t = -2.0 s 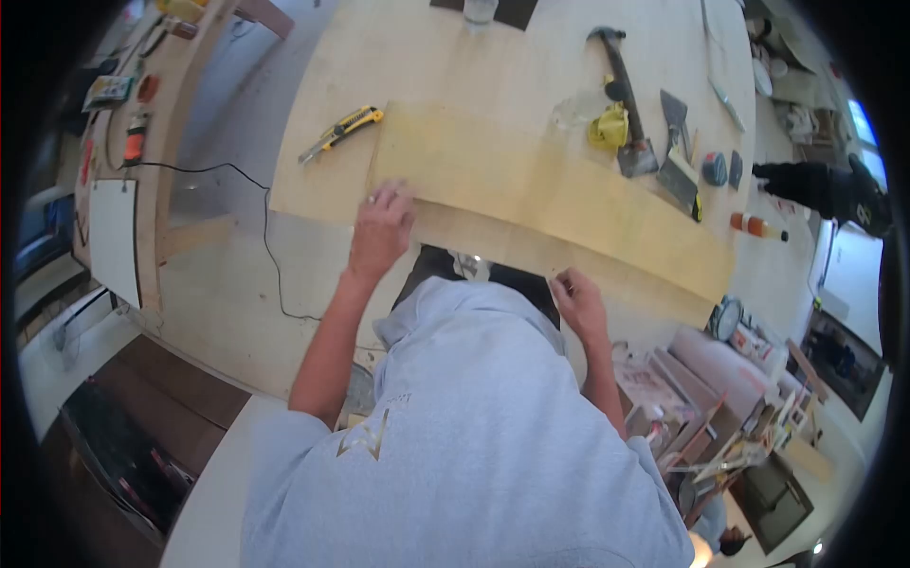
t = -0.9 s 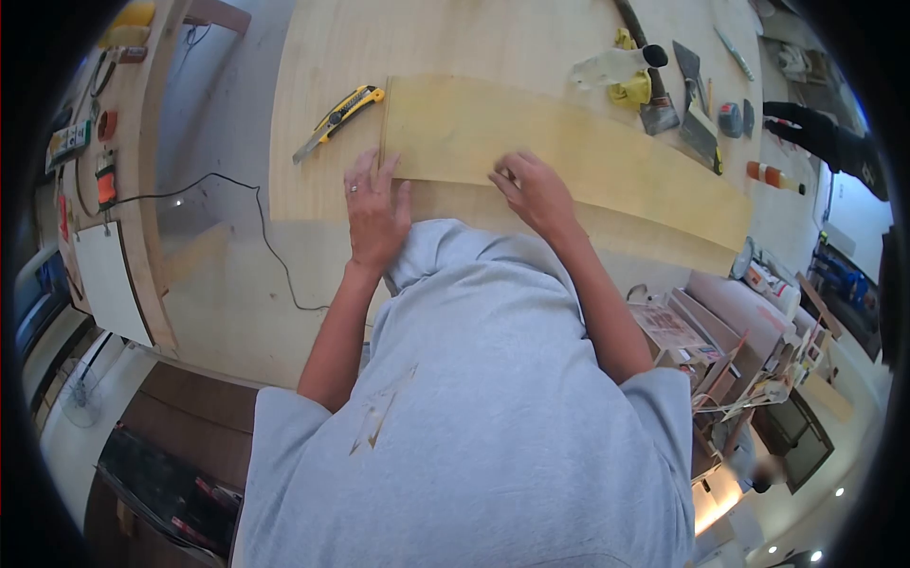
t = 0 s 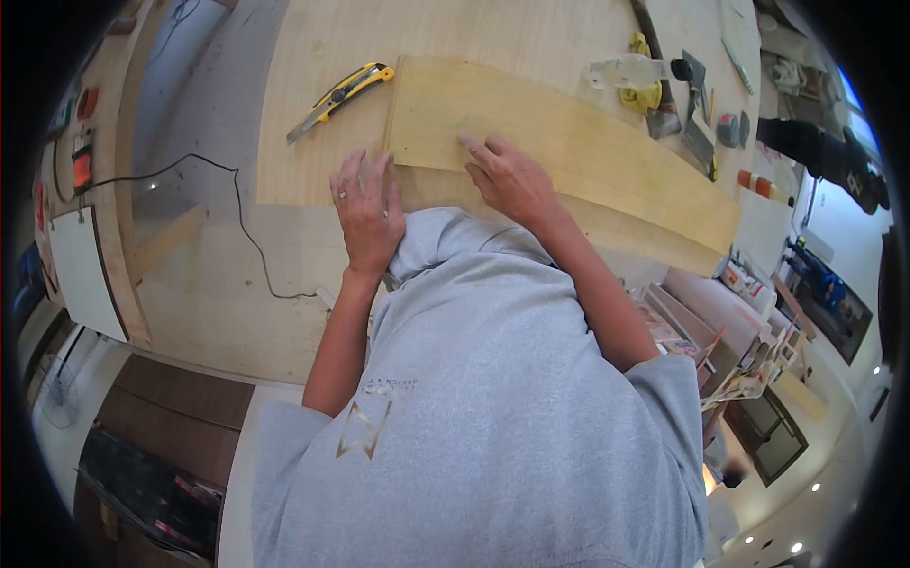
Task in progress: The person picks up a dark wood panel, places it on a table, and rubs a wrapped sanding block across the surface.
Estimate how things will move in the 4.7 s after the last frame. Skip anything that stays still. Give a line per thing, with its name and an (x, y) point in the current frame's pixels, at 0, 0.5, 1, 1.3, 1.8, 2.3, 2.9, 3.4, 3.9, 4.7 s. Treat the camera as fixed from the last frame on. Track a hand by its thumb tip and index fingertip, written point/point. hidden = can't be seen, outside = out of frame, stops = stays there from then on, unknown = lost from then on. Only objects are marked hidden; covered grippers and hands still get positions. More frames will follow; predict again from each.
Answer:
right hand: (471, 167)/(468, 152) (473, 163)/(465, 146) (475, 156)/(466, 144) (480, 156)/(470, 144) (478, 155)/(469, 142) (477, 149)/(468, 141) (479, 152)/(466, 139) (484, 157)/(466, 140) (488, 159)/(469, 142) (545, 205)/(557, 217)

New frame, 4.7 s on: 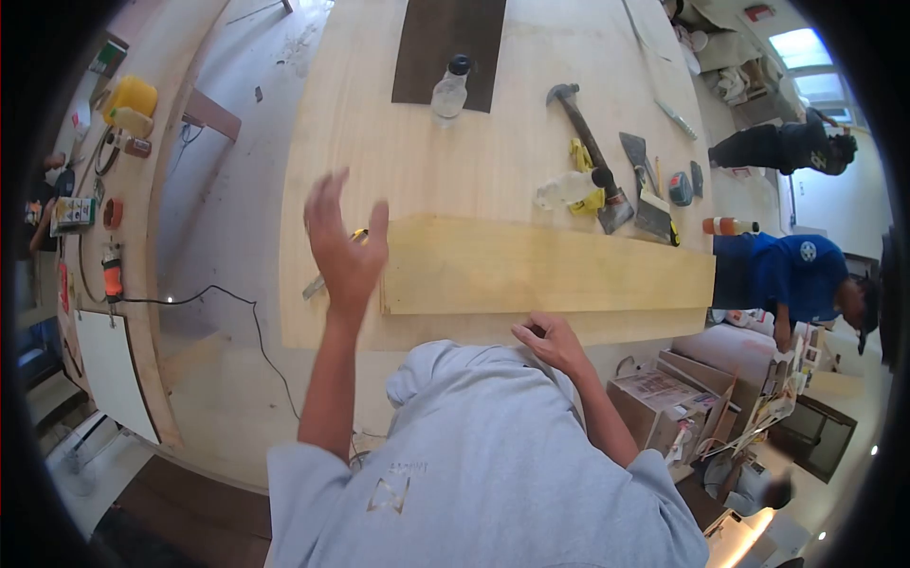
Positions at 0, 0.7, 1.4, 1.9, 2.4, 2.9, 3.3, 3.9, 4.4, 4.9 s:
dark wood veneer panel: (451, 35) (451, 35) (451, 35) (451, 35) outside outside outside outside outside hidden
left hand: (378, 203)/(347, 173) (409, 207)/(393, 179) (359, 116)/(360, 111) (389, 22)/(394, 31) (418, 14)/(406, 23) outside outside outside unknown
right hand: (516, 329)/(529, 335) (547, 339)/(551, 344) (528, 316)/(523, 311) (531, 323)/(523, 315) (543, 6)/(542, 19) outside/(510, 5) outside outside outside unknown

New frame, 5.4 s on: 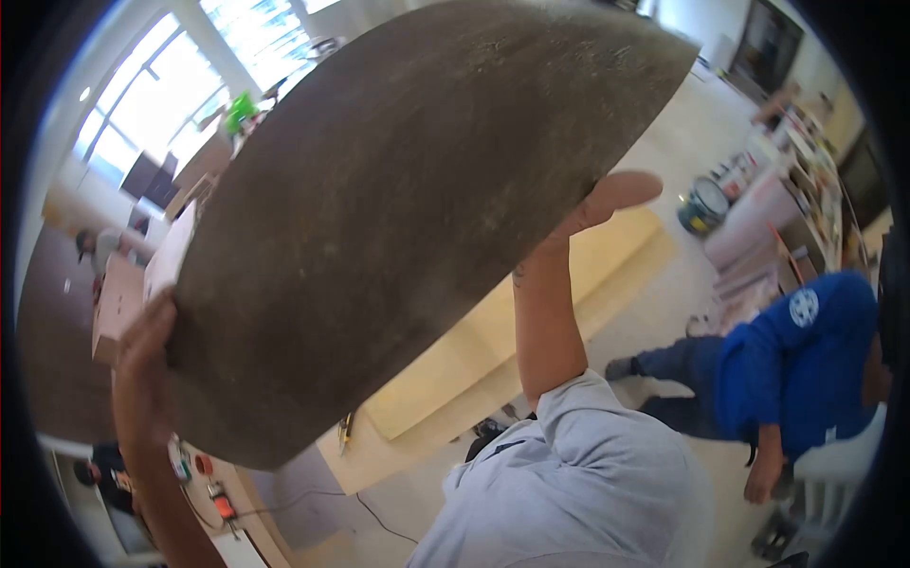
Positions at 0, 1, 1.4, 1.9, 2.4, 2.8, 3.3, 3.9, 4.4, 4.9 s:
dark wood veneer panel: (405, 199) (698, 283) (624, 344) (592, 351) (545, 397) (573, 369) (610, 340) (543, 380) (524, 384) (541, 350)
left hand: (160, 312)/(172, 288) (544, 356)/(534, 344) (513, 378)/(502, 365) (444, 416)/(431, 400) (411, 493)/(406, 489) (394, 490)/(383, 482) (385, 493)/(376, 487) (376, 504)/(371, 489) (378, 470)/(373, 460) (354, 468)/(349, 465)
right hand: (655, 157)/(595, 86) (722, 269)/(694, 256) (686, 318)/(661, 309) (650, 338)/(628, 332) (649, 337)/(630, 337) (671, 317)/(654, 316) (704, 259)/(698, 258) (709, 238)/(703, 226) (695, 229)/(688, 223) (695, 199)/(692, 195)

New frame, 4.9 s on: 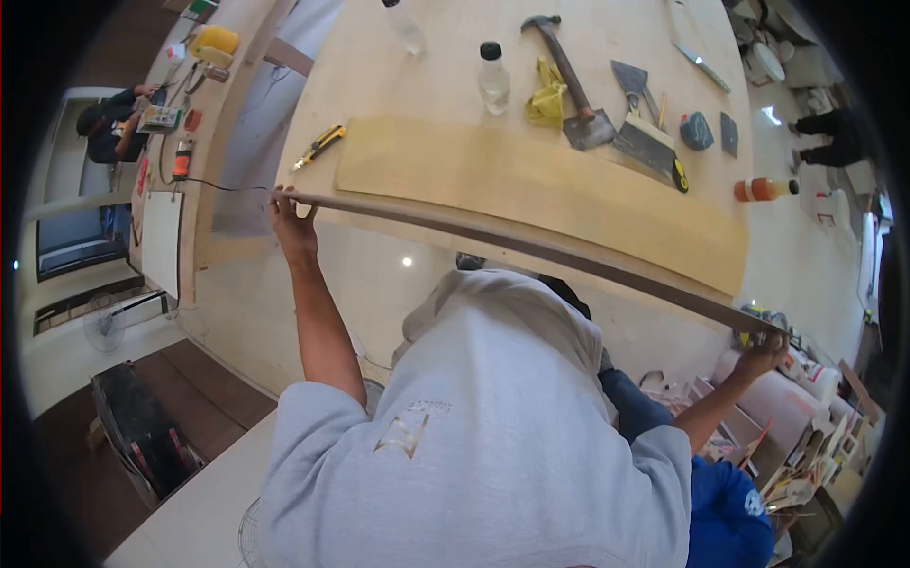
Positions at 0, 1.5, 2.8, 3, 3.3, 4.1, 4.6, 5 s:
dark wood veneer panel: (526, 246) (518, 168) (471, 155) (465, 156) (463, 157) (468, 159) (481, 157) (494, 163)
left hand: (280, 192)/(281, 186) (349, 206)/(361, 192) (342, 191)/(353, 193) (342, 190)/(353, 191) (341, 190)/(354, 188) (340, 191)/(349, 194) (341, 191)/(351, 195) (333, 190)/(331, 203)

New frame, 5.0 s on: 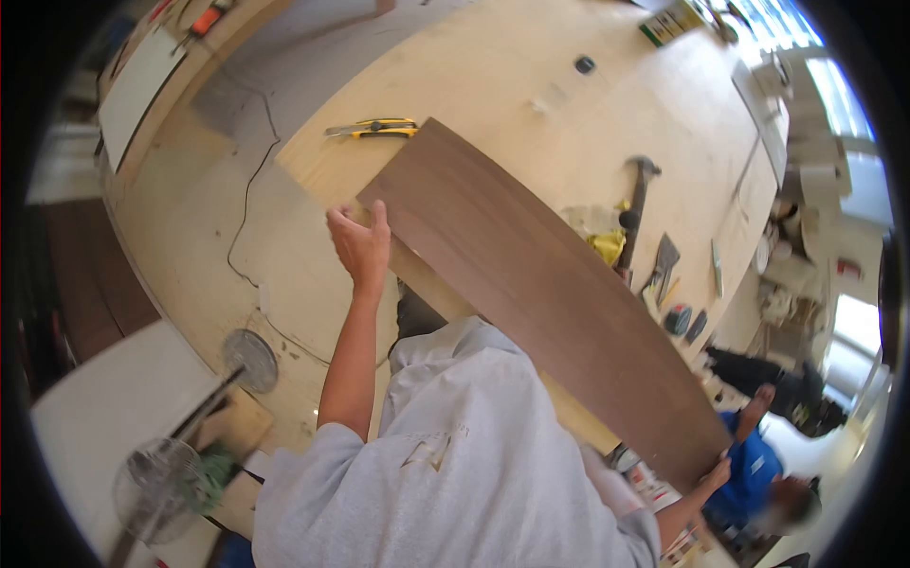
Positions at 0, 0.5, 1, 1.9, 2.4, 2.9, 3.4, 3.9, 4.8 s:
dark wood veneer panel: (547, 294) (570, 327) (592, 352) (612, 369) (599, 361) (590, 360) stops
left hand: (374, 204)/(360, 212) (422, 151)/(423, 131) (417, 149)/(419, 132) (411, 142)/(404, 126) (398, 137)/(393, 126) (388, 133)/(379, 123) (384, 132)/(376, 120) (390, 133)/(382, 122) (394, 134)/(383, 122)

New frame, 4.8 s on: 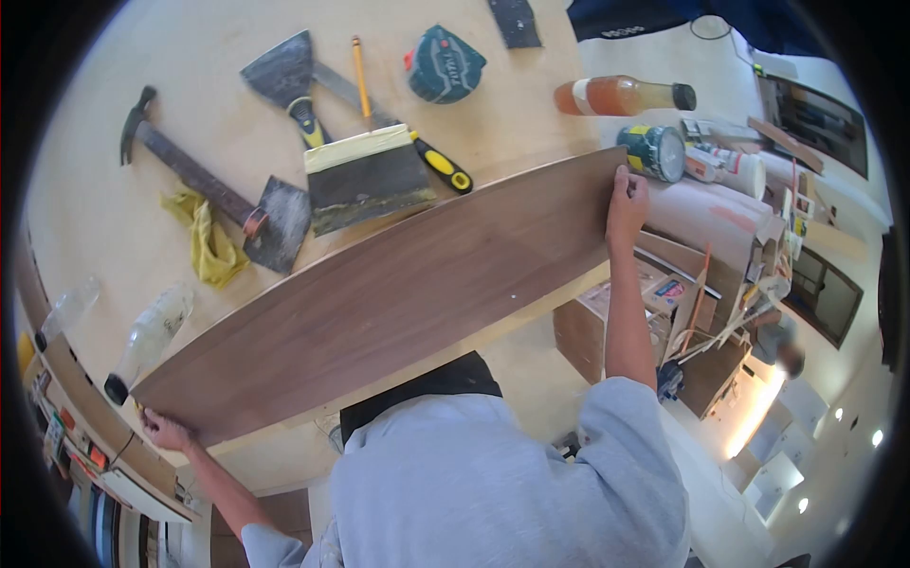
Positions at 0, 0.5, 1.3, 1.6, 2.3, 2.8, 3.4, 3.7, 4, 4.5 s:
dark wood veneer panel: (401, 291) (330, 338) (360, 310) (344, 308) (336, 326) (374, 314) (357, 329) (335, 337) (304, 357) (240, 391)
wide scraper with tape-wrapped edge: (365, 179) (365, 179) (361, 176) (359, 184) (315, 160) stops
left hand: (146, 409)/(141, 409) (146, 396)/(140, 398) (218, 370)/(178, 366) (217, 374)/(177, 371) (219, 366)/(179, 362) unknown
right hand: (617, 170)/(619, 177) (590, 164)/(611, 143) (392, 205)/(428, 138) (397, 208)/(396, 125) (357, 163)/(346, 128) (475, 226)/(524, 181) (539, 178)/(585, 159) (414, 261)/(452, 212) (312, 326)/(319, 276) (275, 336)/(273, 290)

